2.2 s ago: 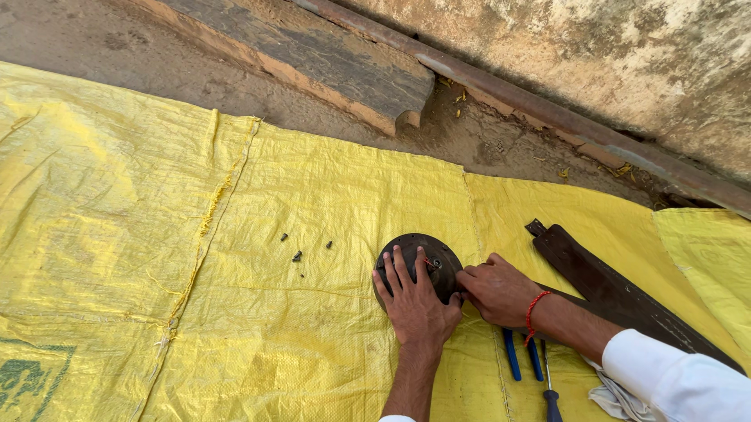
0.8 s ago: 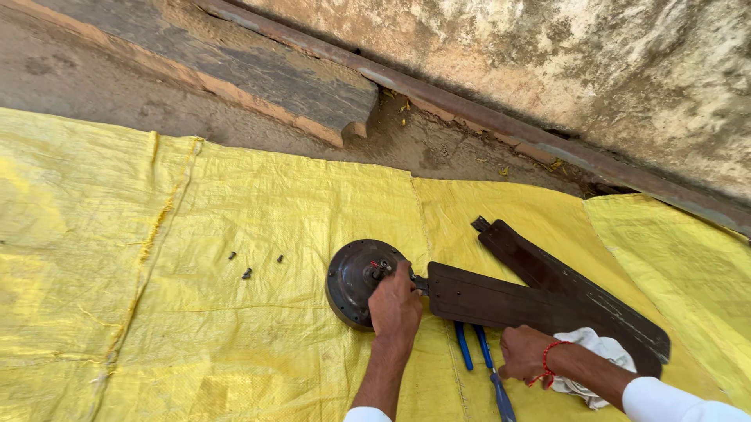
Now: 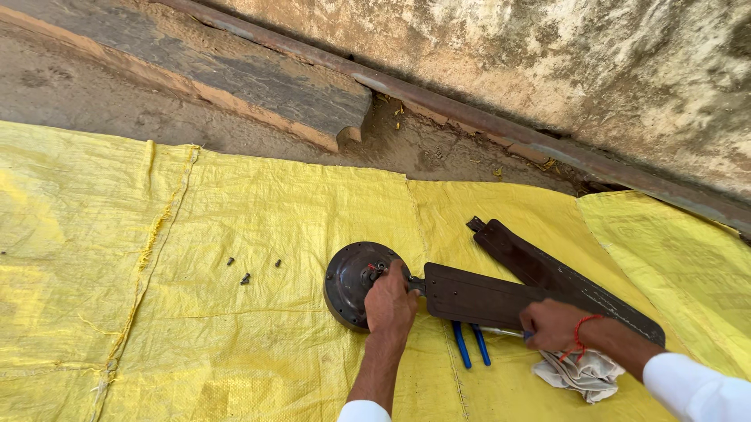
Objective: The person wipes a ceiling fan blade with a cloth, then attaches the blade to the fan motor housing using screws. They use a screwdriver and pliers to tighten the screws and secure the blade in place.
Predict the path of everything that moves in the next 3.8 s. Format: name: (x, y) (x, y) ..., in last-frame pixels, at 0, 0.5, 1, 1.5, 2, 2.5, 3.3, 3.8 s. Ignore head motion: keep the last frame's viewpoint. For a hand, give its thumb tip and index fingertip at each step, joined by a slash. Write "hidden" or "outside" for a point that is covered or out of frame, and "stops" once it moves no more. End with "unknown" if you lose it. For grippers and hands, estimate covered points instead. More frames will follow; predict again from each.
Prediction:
blue-handled screwdriver: (522, 334) (477, 272) (444, 259) (438, 260) (434, 257) (434, 258) (429, 261) (423, 262)
left hand: (415, 294)/(400, 266) (414, 298)/(403, 270) (413, 296)/(400, 261) (412, 299)/(402, 264) (413, 300)/(403, 264) (420, 276)/(416, 273) (395, 273)/(364, 246) (393, 273)/(365, 248)
right hand: (532, 344)/(537, 336) (492, 280)/(495, 274) (461, 261)/(453, 254) (453, 263)/(446, 255) (441, 257)/(443, 246) (435, 262)/(439, 252) (434, 256)/(448, 253) (426, 250)/(440, 249)

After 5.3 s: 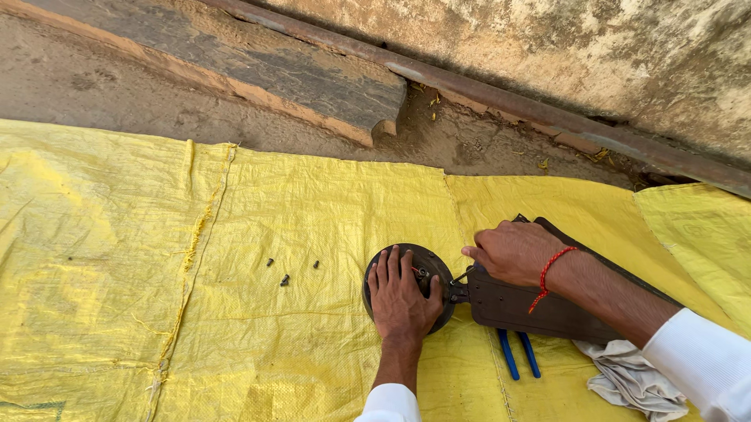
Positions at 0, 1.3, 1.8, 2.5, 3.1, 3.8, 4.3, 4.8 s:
blue-handled screwdriver: (469, 271) (467, 268) (479, 274) (477, 275) (478, 278) stops
right hand: (473, 258)/(497, 259) (475, 265)/(491, 260) (481, 263)/(502, 274) (481, 277)/(497, 282) (514, 274)/(479, 277) (503, 279)/(479, 280) (508, 285)/(477, 282) (489, 286)/(491, 273)

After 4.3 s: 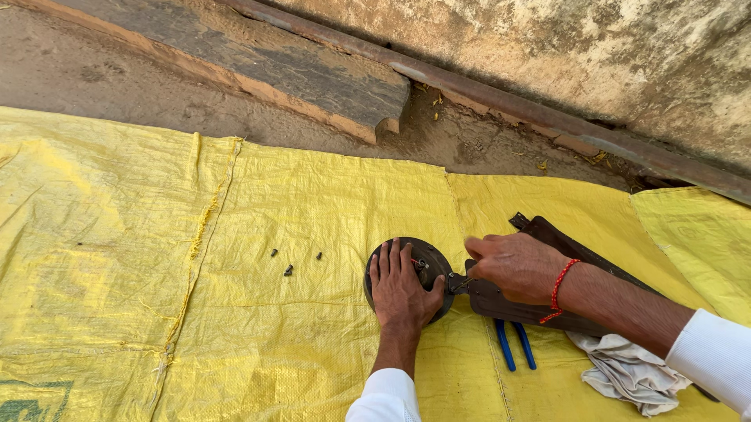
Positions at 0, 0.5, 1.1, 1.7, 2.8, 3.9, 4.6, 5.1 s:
right hand: (506, 277)/(476, 274) (487, 277)/(489, 265) (472, 272)/(488, 262) (477, 278)/(487, 267) (476, 274)/(506, 278) (470, 268)/(496, 272) (475, 286)/(497, 277) (472, 286)/(493, 279)

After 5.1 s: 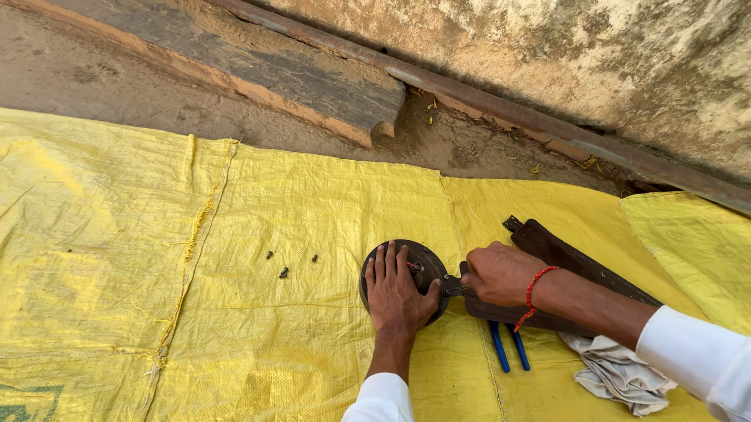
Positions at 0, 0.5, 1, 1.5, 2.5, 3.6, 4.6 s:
blue-handled screwdriver: (466, 286) (468, 283) (468, 271) (468, 281) (466, 291) (471, 287) (483, 407)
right hand: (466, 287)/(487, 280) (468, 276)/(485, 278) (467, 282)/(477, 271) (475, 289)/(482, 276) (481, 294)/(496, 289) (472, 292)/(486, 296) (517, 357)/(518, 333)

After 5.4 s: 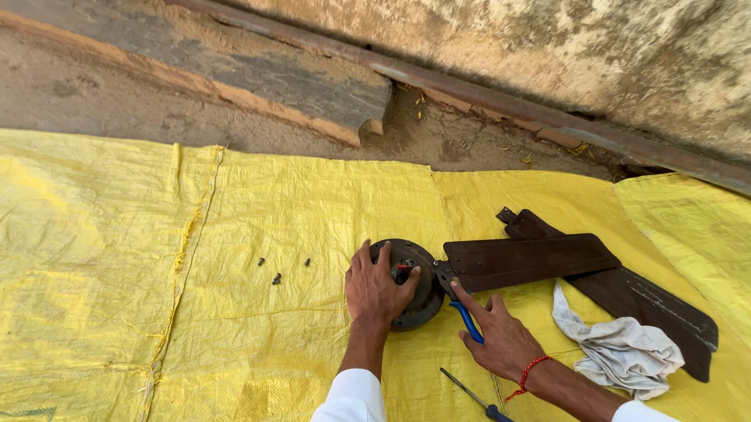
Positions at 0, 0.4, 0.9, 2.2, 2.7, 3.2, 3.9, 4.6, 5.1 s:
blue-handled pliers: (462, 309) (463, 309) (456, 303) (477, 258) (468, 269) (465, 271) (461, 262) (461, 286) (470, 293)
dark brown fan blade: (529, 260) (520, 250) (516, 244) (525, 251) (529, 250) (529, 250) (536, 244) (523, 249) (523, 249)
right hand: (461, 337)/(455, 283) (466, 339)/(457, 280) (462, 342)/(458, 273) (510, 276)/(505, 266) (503, 284)/(513, 275) (498, 287)/(504, 282) (495, 277)/(497, 267) (485, 309)/(497, 309) (484, 314)/(462, 272)

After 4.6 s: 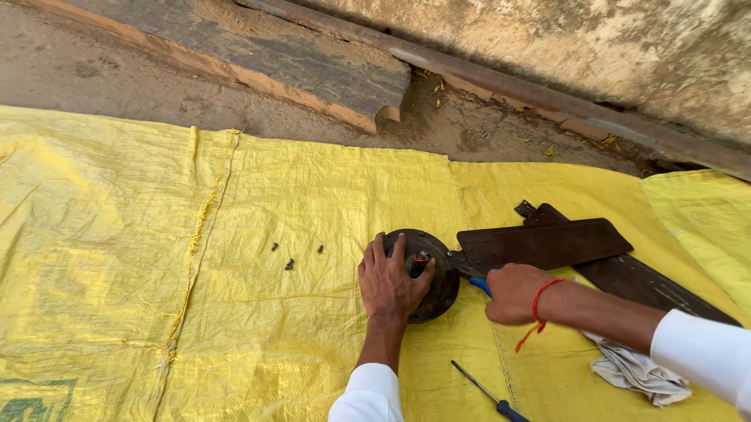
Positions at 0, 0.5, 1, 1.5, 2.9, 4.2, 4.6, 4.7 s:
blue-handled pliers: (478, 279) (491, 289) (478, 296) (476, 297) (450, 302) (475, 304) (469, 304) (461, 305)
dark brown fan blade: (543, 245) (543, 245) (538, 238) (531, 234) (528, 233) stops
right hand: (500, 303)/(513, 304) (499, 308)/(478, 264) (479, 317)/(466, 263) (481, 328)/(464, 255) (436, 322)/(462, 254) (477, 331)/(463, 254) (468, 333)/(466, 253) (454, 331)/(466, 253)

